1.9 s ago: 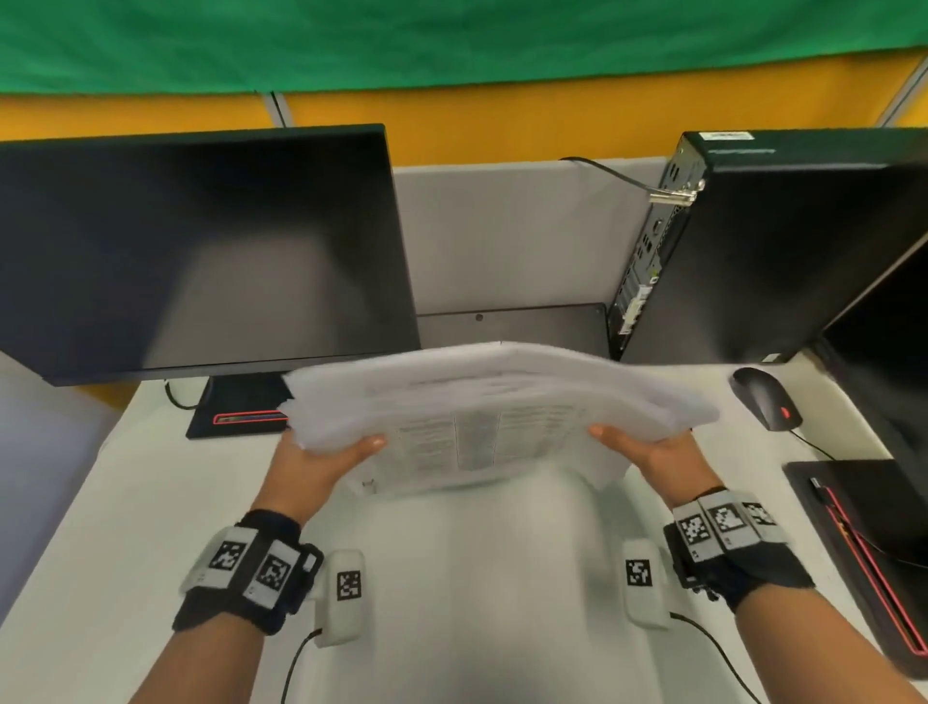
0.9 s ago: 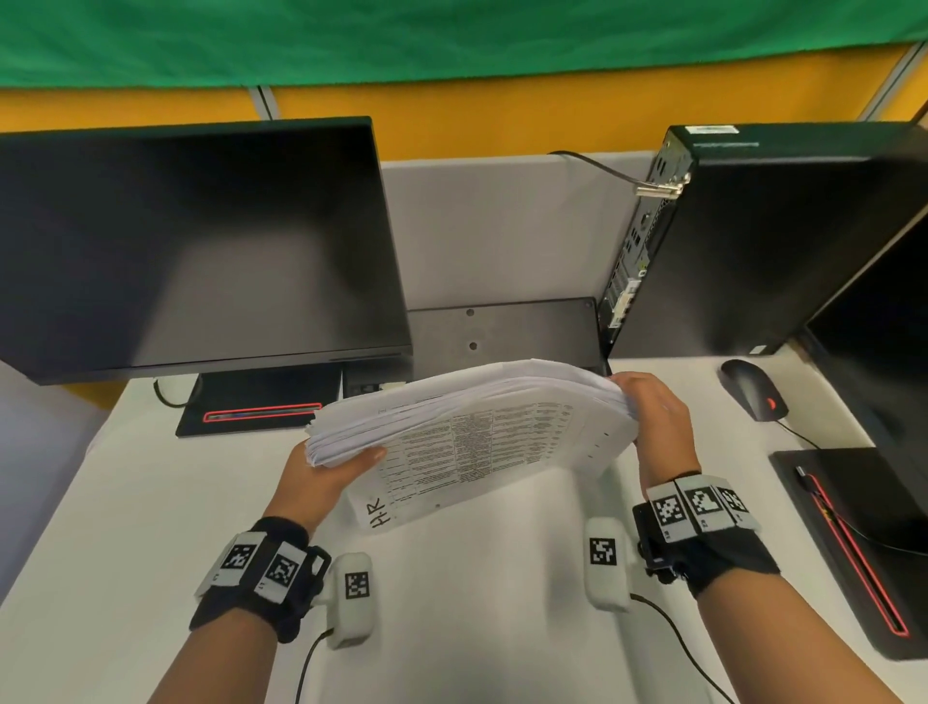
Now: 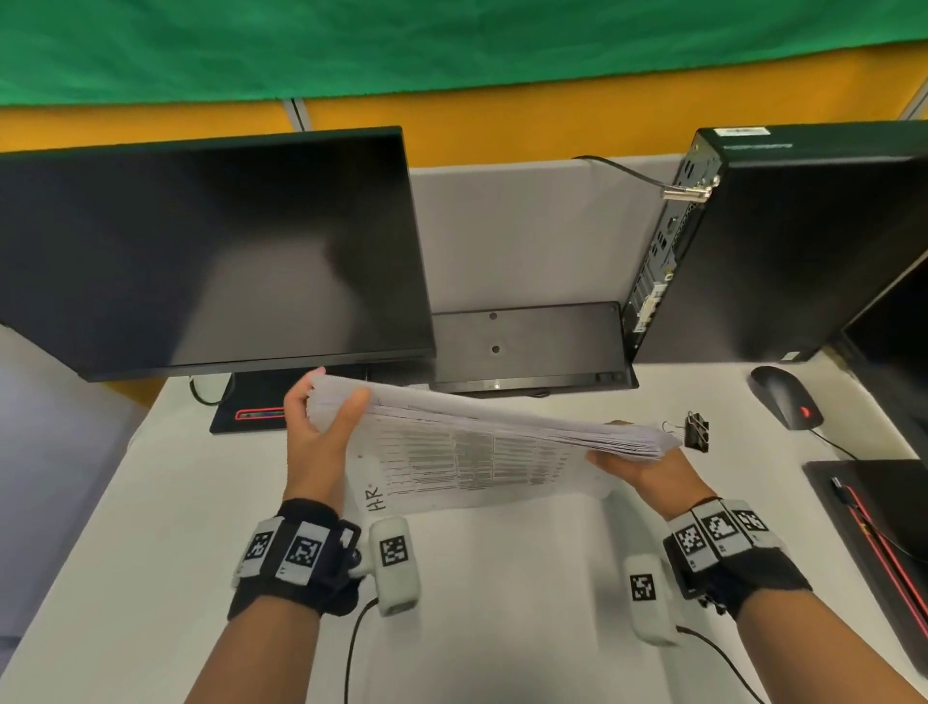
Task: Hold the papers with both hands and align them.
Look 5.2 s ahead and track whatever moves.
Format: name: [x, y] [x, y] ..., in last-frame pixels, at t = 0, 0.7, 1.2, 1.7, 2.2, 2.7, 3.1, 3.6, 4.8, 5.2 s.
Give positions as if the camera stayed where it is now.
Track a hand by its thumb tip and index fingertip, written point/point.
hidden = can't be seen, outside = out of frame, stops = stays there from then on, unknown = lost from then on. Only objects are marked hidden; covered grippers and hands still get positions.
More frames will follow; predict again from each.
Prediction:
stack of printed papers: [481, 450] [489, 443] [497, 444] [502, 445] [502, 443] [512, 436] [521, 447] [514, 397] [502, 462] [499, 442]
left hand: [366, 394]/[326, 368] [355, 355]/[317, 352] [351, 386]/[347, 369] [352, 406]/[361, 399] [360, 396]/[367, 400] [390, 434]/[348, 376] [429, 479]/[376, 392] [374, 390]/[368, 361] [405, 463]/[401, 432] [408, 453]/[399, 429]
right hand: [588, 452]/[582, 442] [591, 456]/[587, 420] [600, 450]/[603, 416] [596, 448]/[598, 420] [596, 447]/[591, 430] [606, 435]/[604, 429] [620, 433]/[613, 430] [646, 388]/[642, 370] [606, 452]/[610, 431] [651, 374]/[621, 406]

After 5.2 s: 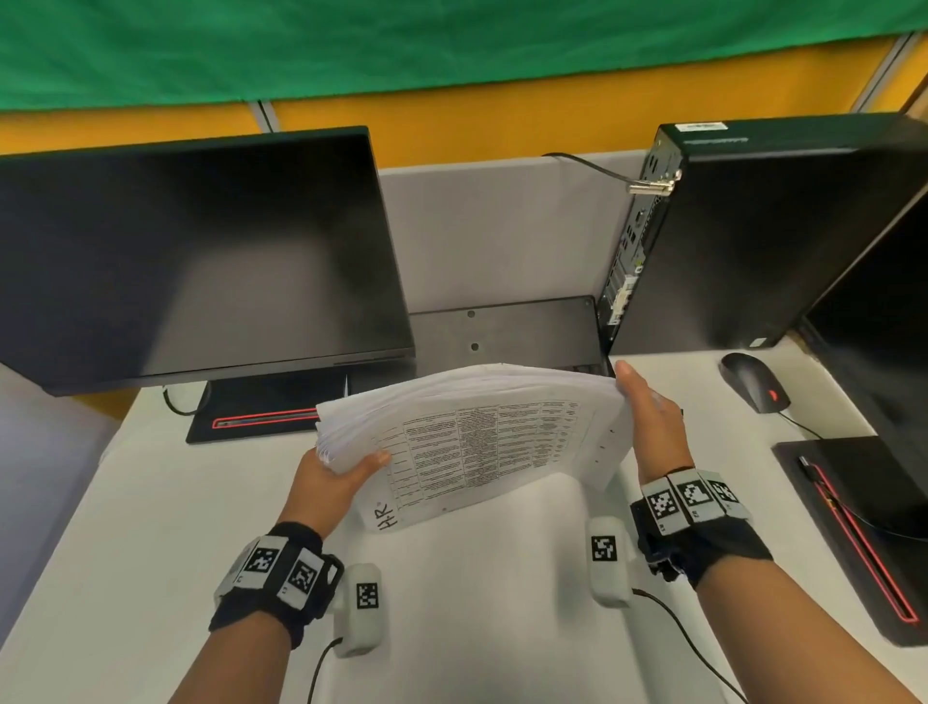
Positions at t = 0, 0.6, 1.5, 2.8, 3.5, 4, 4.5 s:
stack of printed papers: [478, 438] [476, 447] [484, 441] [473, 434] [496, 374] [458, 375] [468, 391]
left hand: [388, 453]/[379, 430] [360, 407]/[341, 394] [376, 429]/[364, 405] [355, 429]/[360, 428] [392, 446]/[394, 436] [385, 358]/[367, 325] [414, 411]/[409, 381]
right hand: [623, 364]/[596, 397] [575, 436]/[572, 414] [588, 435]/[583, 422] [582, 413]/[584, 401] [567, 355]/[559, 328] [528, 359]/[524, 337] [544, 370]/[550, 353]

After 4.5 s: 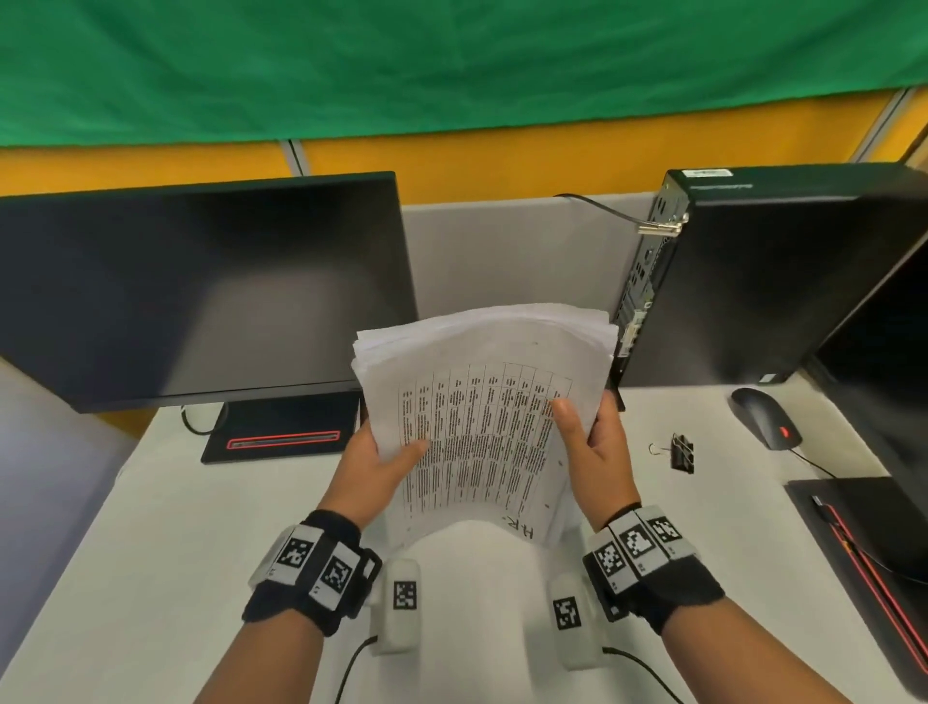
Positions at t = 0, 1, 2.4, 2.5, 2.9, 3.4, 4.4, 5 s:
stack of printed papers: [481, 421] [471, 426] [468, 432] [469, 433] [473, 432] [458, 433] [454, 430] [439, 425]
left hand: [428, 439]/[424, 409] [425, 414]/[420, 391] [394, 387]/[403, 383] [391, 386]/[403, 384] [384, 385]/[402, 385] [379, 392]/[391, 390] [390, 397]/[384, 381] [380, 411]/[373, 392]
right hand: [556, 402]/[562, 386] [597, 310]/[587, 309] [603, 304]/[587, 303] [604, 304]/[588, 304] [527, 387]/[540, 358] [509, 410]/[513, 377] [512, 509]/[510, 491] [501, 464]/[545, 412]

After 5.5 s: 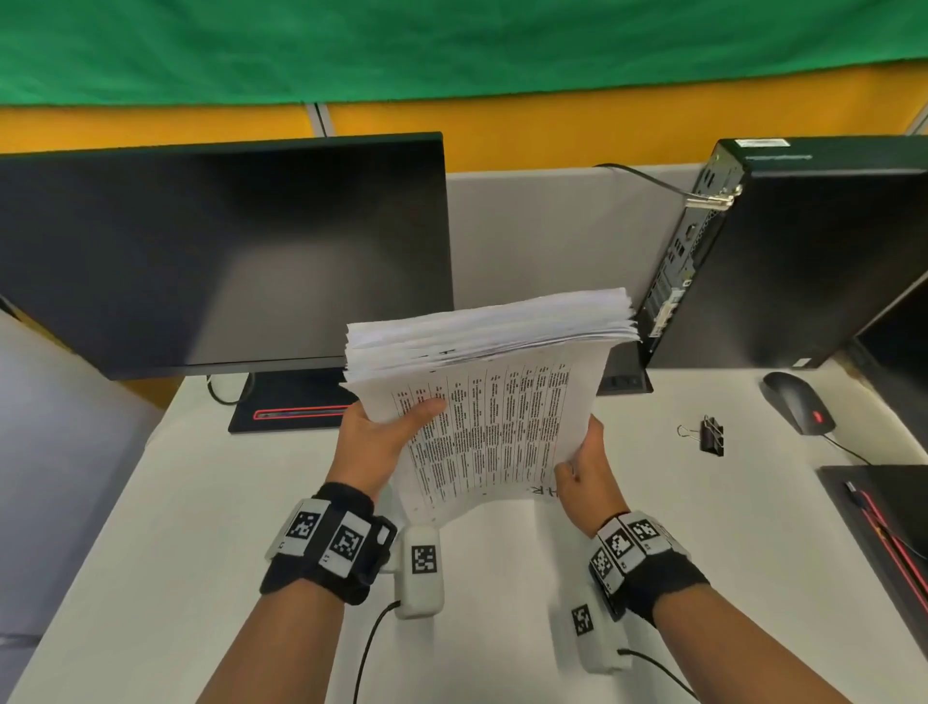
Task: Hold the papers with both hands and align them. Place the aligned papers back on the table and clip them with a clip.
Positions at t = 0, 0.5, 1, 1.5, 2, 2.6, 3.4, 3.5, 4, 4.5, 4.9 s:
stack of printed papers: [489, 399] [494, 418] [503, 411] [500, 413] [531, 450] [582, 553] [600, 546] stops
black binder clip: [710, 435] [710, 435] [710, 435] [710, 435] [710, 435] [710, 435] [710, 435] [710, 435] [702, 433] [683, 393] [606, 382]
left hand: [444, 405]/[432, 383] [442, 388]/[437, 360] [462, 409]/[441, 376] [444, 340]/[414, 327] [436, 324]/[438, 311] [507, 428]/[499, 412] [535, 414]/[547, 406] stops
right hand: [561, 463]/[562, 411] [555, 364]/[558, 335] [563, 386]/[558, 371] [556, 393]/[545, 371] [596, 385]/[573, 373] [612, 459]/[607, 464] [672, 412]/[668, 399] [705, 405]/[720, 378] [675, 450]/[695, 439] [682, 371]/[694, 363] [599, 370]/[602, 352]

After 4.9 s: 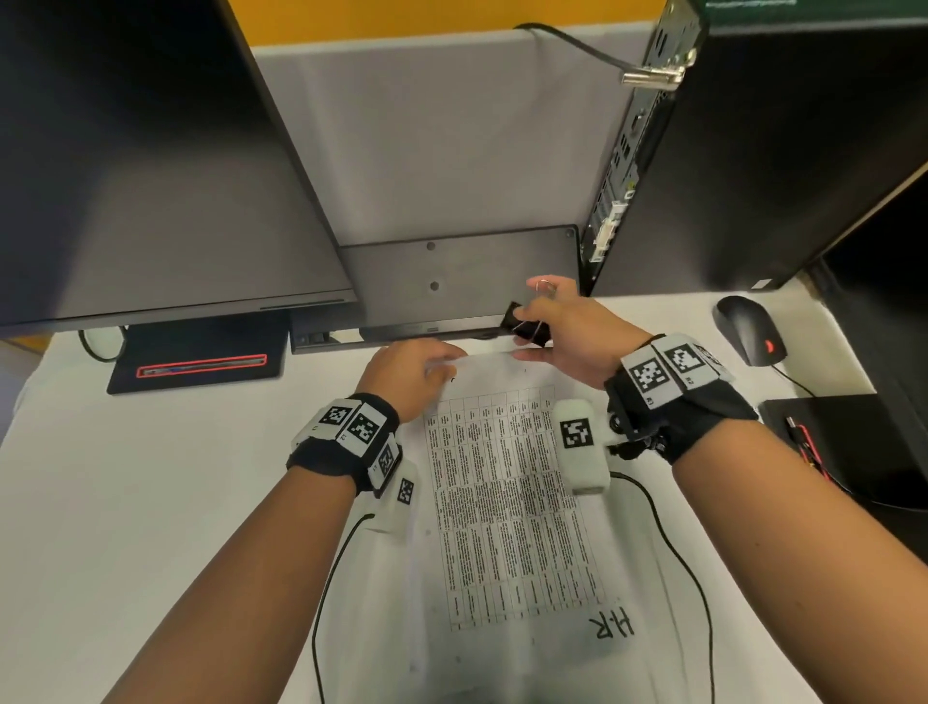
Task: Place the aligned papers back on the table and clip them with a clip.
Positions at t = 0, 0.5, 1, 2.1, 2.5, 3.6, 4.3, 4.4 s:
stack of printed papers: [508, 505] [510, 502] [508, 502] [509, 491] [501, 504] [494, 501] [492, 523] [499, 524]
black binder clip: [525, 324] [519, 326] [499, 337] [502, 355] [502, 373] [511, 370] [544, 357] [547, 354]
left hand: [451, 362]/[463, 353] [455, 358]/[467, 353] [457, 356]/[470, 348] [455, 351]/[468, 348] [442, 397]/[415, 360] [433, 393]/[441, 396] [442, 393]/[450, 398] [444, 390]/[453, 396]
right hand: [513, 311]/[523, 286] [505, 339]/[507, 294] [489, 353]/[502, 321] [503, 346]/[502, 318] [523, 352]/[522, 344] [487, 402]/[490, 358] [516, 406]/[521, 360] [533, 389]/[548, 353]

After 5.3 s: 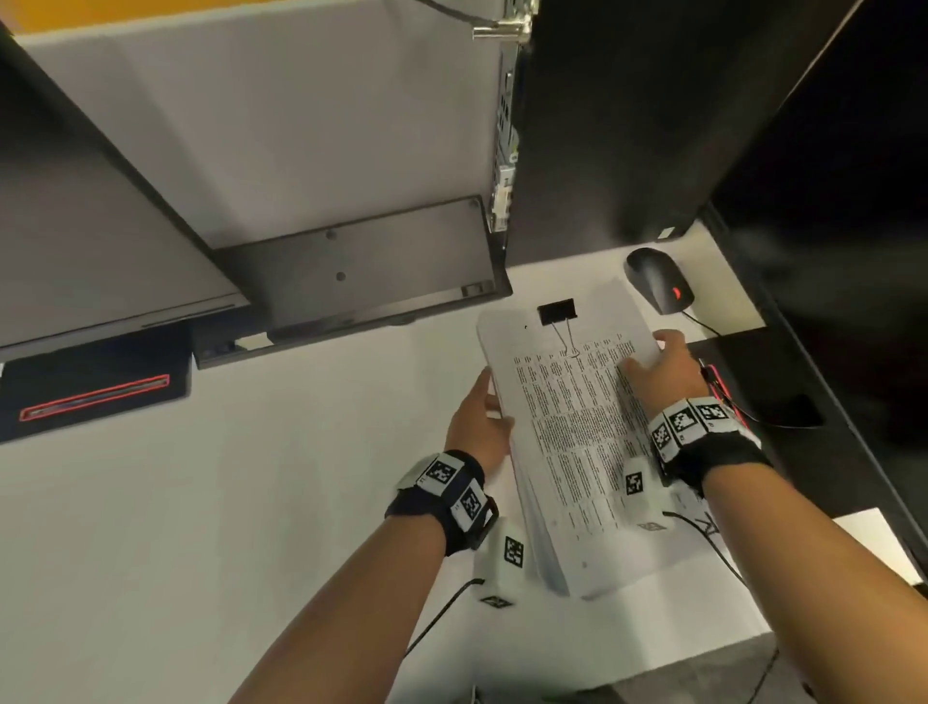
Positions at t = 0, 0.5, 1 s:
stack of printed papers: [592, 431] [594, 420] [621, 428]
left hand: [507, 421]/[506, 369] [526, 405]/[496, 361] [459, 472]/[457, 421]
right hand: [627, 361]/[655, 342] [611, 366]/[652, 320] [495, 442]/[522, 389]

